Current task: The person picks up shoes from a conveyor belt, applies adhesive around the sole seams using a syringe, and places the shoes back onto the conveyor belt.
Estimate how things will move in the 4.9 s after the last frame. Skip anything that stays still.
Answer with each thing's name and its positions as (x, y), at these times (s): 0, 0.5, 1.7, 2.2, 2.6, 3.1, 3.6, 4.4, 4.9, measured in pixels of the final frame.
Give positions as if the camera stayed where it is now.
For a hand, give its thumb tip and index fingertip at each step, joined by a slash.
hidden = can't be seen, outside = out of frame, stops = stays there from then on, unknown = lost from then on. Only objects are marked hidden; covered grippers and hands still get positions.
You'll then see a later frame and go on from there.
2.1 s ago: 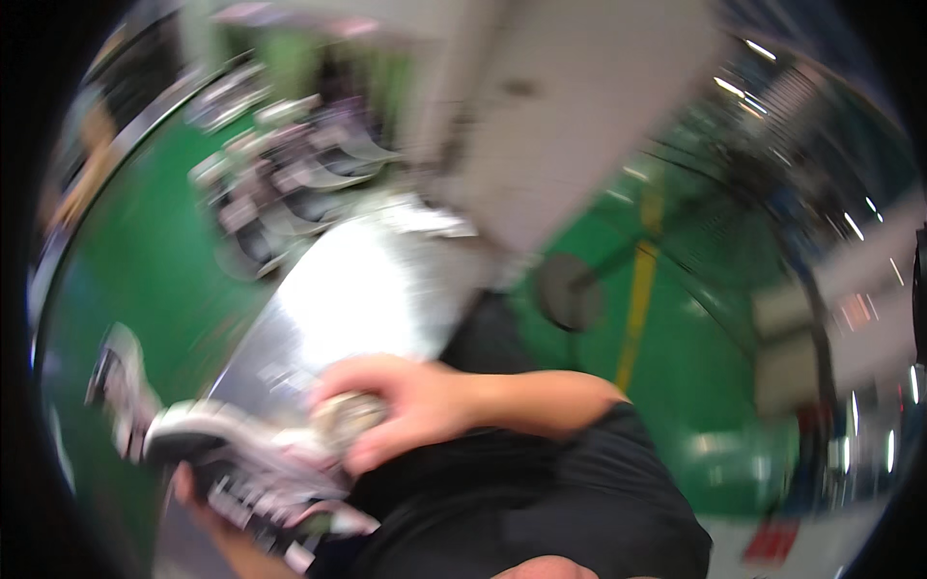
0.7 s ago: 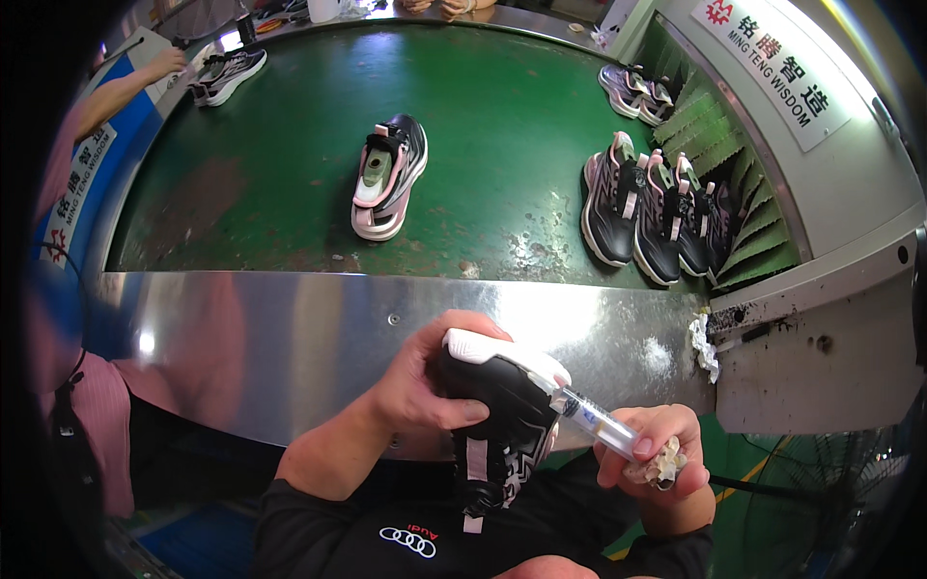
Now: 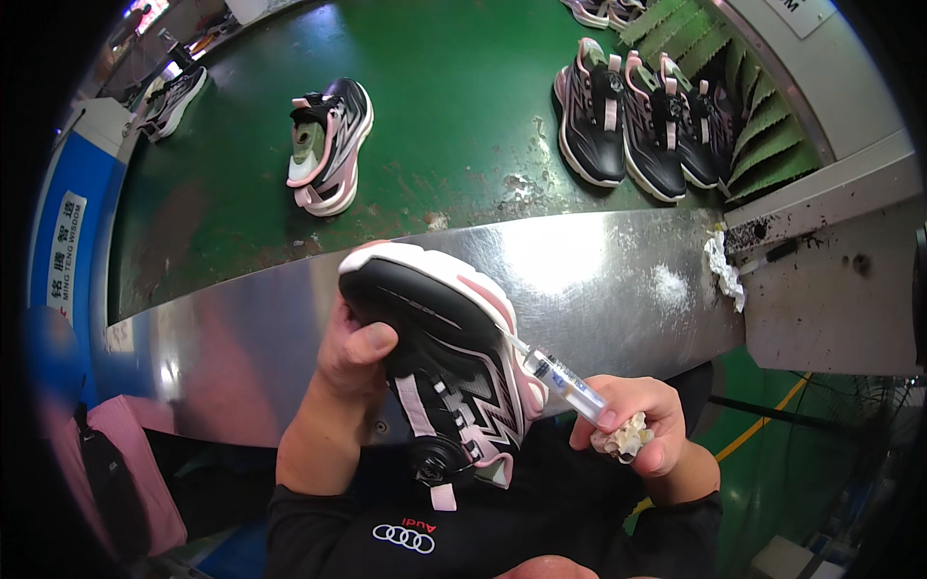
glue syringe with wrapped plunger: (577, 394) (562, 421) (550, 432) (525, 427) (521, 444) (546, 486) (618, 524) (604, 504) (599, 493)
black and pink sneaker: (442, 362) (433, 349) (383, 361) (389, 381) (428, 403) (446, 403) (481, 401) (501, 377) (499, 363)
left hand: (391, 337)/(410, 257) (361, 291)/(406, 232) (277, 298)/(304, 284) (287, 426)/(286, 373) (360, 491)/(361, 426) (428, 507)/(451, 444) (515, 480)/(542, 420) (552, 435)/(573, 406) (554, 432)/(585, 400)
right hand: (650, 479)/(593, 426) (619, 498)/(580, 455) (574, 501)/(562, 461) (541, 501)/(532, 458) (537, 521)/(528, 478) (567, 558)/(555, 519) outside/(619, 560) (577, 548)/(589, 533) (574, 531)/(582, 520)

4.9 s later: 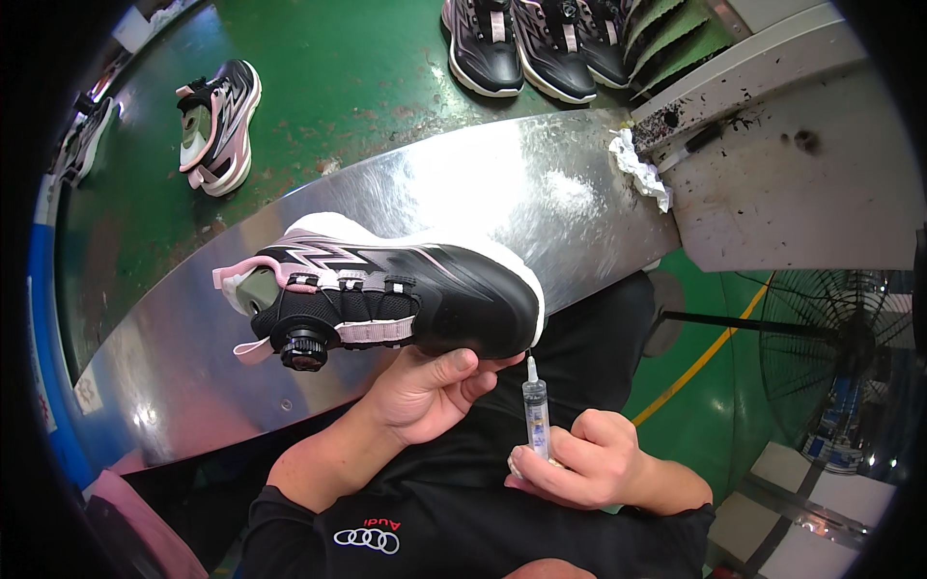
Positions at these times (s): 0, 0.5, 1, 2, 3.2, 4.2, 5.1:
glue syringe with wrapped plunger: (537, 420) (551, 276) (516, 234) (509, 230) (533, 284) (440, 295) (468, 295)
black and pink sneaker: (384, 292) (333, 348) (401, 66) (446, 50) stops
black and pink sneaker: (220, 127) (220, 127) (220, 127) (250, 208) (327, 304) (340, 324) (313, 285)
left hand: (461, 357)/(489, 316) (352, 461)/(384, 397) (385, 142)/(400, 138) (213, 294)/(182, 233) (291, 271)/(292, 193) (345, 334)/(311, 230) (276, 281)/(269, 199)
right hand: (523, 467)/(524, 453) (516, 343)/(536, 294) (486, 306)/(501, 257) (480, 306)/(497, 249) (657, 392)/(564, 297) (663, 363)/(501, 319) (592, 368)/(503, 327)

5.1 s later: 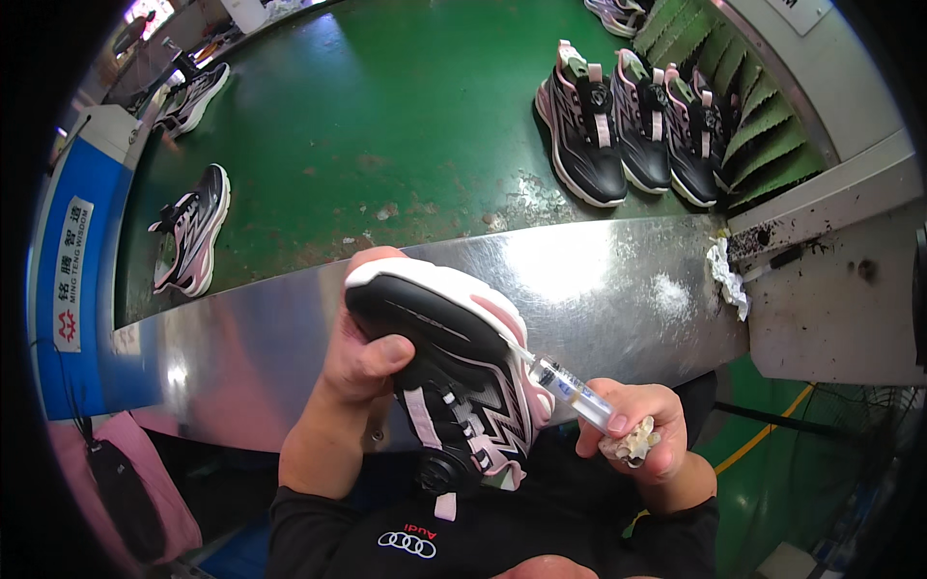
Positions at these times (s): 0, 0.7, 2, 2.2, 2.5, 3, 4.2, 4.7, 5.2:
glue syringe with wrapped plunger: (582, 400) (571, 446) (533, 434) (526, 438) (526, 446) (556, 503) (611, 513) (599, 507) (598, 504)
black and pink sneaker: (452, 369) (443, 352) (373, 378) (379, 400) (402, 412) (429, 410) (507, 389) (504, 378) (507, 373)
left hand: (405, 348)/(400, 257) (348, 275)/(405, 242) (279, 378)/(296, 367) (308, 441)/(312, 413) (368, 502)/(369, 444) (436, 514)/(458, 452) (558, 447)/(576, 416) (561, 446)/(590, 416) (568, 445)/(592, 417)
right hand: (667, 477)/(605, 431) (630, 511)/(590, 477) (550, 506)/(538, 467) (541, 512)/(532, 470) (535, 520)/(533, 482) (576, 568)/(566, 536) (580, 570)/(596, 551) (572, 544)/(581, 534) (571, 537)/(580, 530)

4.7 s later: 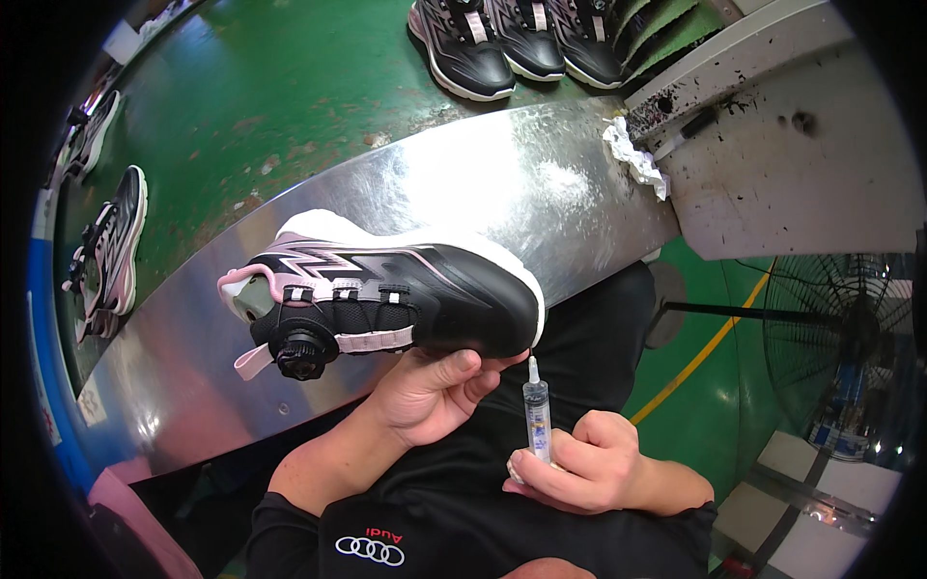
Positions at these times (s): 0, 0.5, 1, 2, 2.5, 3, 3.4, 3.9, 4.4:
glue syringe with wrapped plunger: (537, 421) (537, 418) (583, 393) (414, 254) (402, 249) (404, 245) (395, 247) (517, 223) (558, 230)
black and pink sneaker: (384, 294) (387, 287) (367, 321) (309, 327) (307, 328) (305, 331) (304, 332) (295, 331) (279, 332)
left hand: (466, 356)/(494, 318) (474, 354)/(496, 319) (402, 420)/(449, 373) (314, 413)/(238, 331) (305, 403)/(246, 337) (302, 405)/(243, 339) (300, 407)/(245, 340) (278, 392)/(219, 322) (239, 373)/(194, 320)
right hand: (522, 470)/(523, 457) (520, 463)/(522, 452) (540, 459)/(555, 440) (398, 344)/(406, 283) (392, 342)/(397, 280) (397, 329)/(399, 271) (393, 332)/(392, 274) (493, 300)/(509, 245) (546, 294)/(554, 246)

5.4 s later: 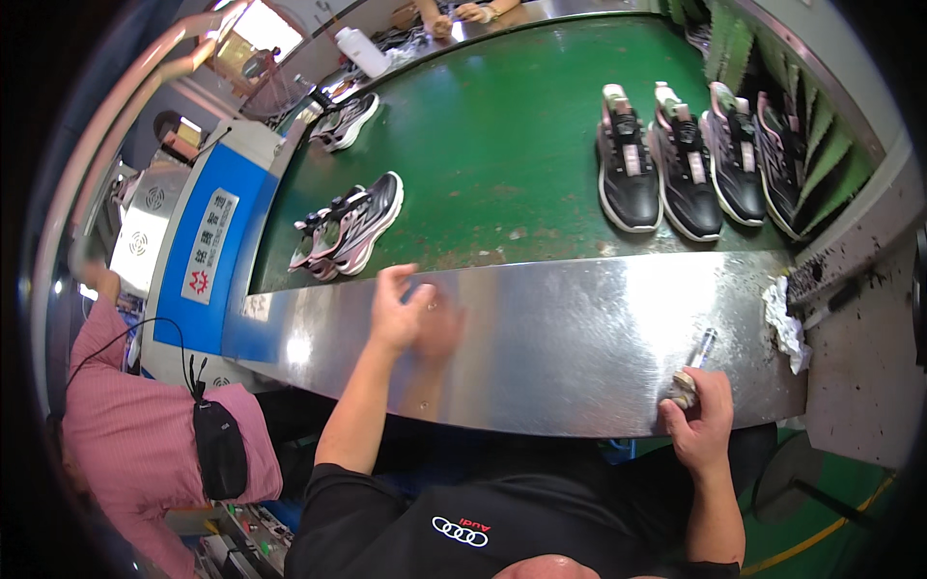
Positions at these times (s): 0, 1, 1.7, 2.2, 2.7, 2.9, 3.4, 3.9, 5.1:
glue syringe with wrapped plunger: (695, 362) (707, 356) (675, 406) (514, 399) (418, 374) (419, 370) (425, 371) (465, 373) (505, 420)
black and pink sneaker: (362, 224) (413, 287) (451, 313) (422, 354) (397, 366) (396, 366) (389, 362) (403, 352) (439, 344)
left hand: (426, 288)/(405, 266) (386, 331)/(370, 279) (441, 242)/(443, 243) (407, 331)/(425, 278) (416, 380)/(416, 313) (416, 384)/(416, 318) (404, 373)/(414, 309) (396, 346)/(418, 284) (393, 284)/(430, 264)
right hand: (664, 405)/(685, 374) (663, 400)/(687, 374) (653, 448)/(675, 405) (543, 538)/(525, 429) (421, 454)/(428, 395) (426, 432)/(432, 388) (429, 434)/(442, 398) (490, 430)/(490, 400) (511, 490)/(506, 450)

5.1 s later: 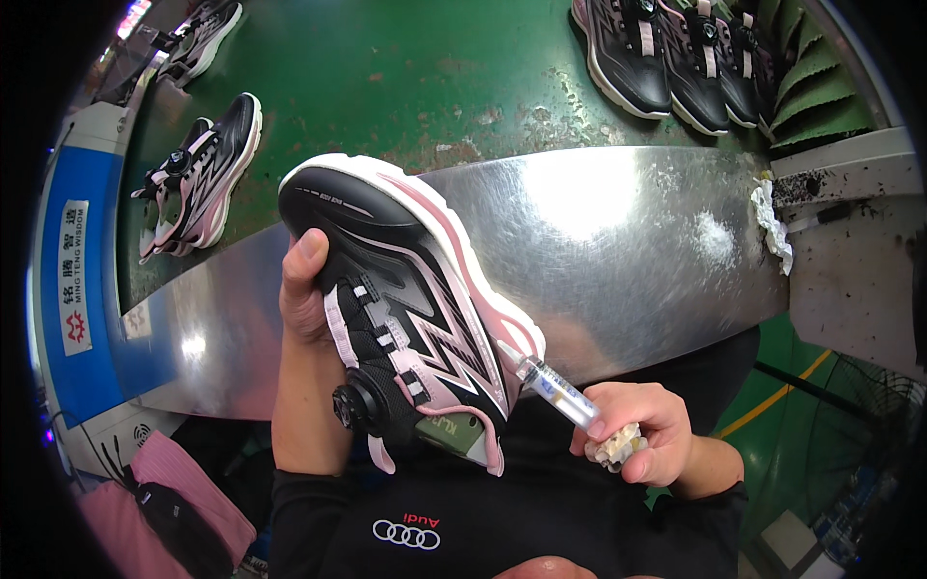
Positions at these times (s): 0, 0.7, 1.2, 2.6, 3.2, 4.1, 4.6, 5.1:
glue syringe with wrapped plunger: (565, 400) (571, 422) (559, 411) (511, 411) (517, 421) (647, 498) (648, 485) (634, 484)
black and pink sneaker: (413, 311) (408, 308) (383, 322) (371, 362) (404, 373) (469, 353) (484, 348) (485, 336)
left hand: (305, 232)/(354, 182) (302, 204)/(364, 178) (269, 228)/(315, 208) (294, 421)/(301, 379) (398, 492)/(395, 407) (533, 439)/(566, 382) (563, 416)/(575, 328) (566, 401)/(577, 361)
right hand: (624, 489)/(587, 440) (613, 499)/(589, 457) (589, 489)/(578, 451) (524, 492)/(522, 455) (528, 514)/(524, 469) outside/(644, 553) (613, 567)/(635, 537) (597, 545)/(612, 530)

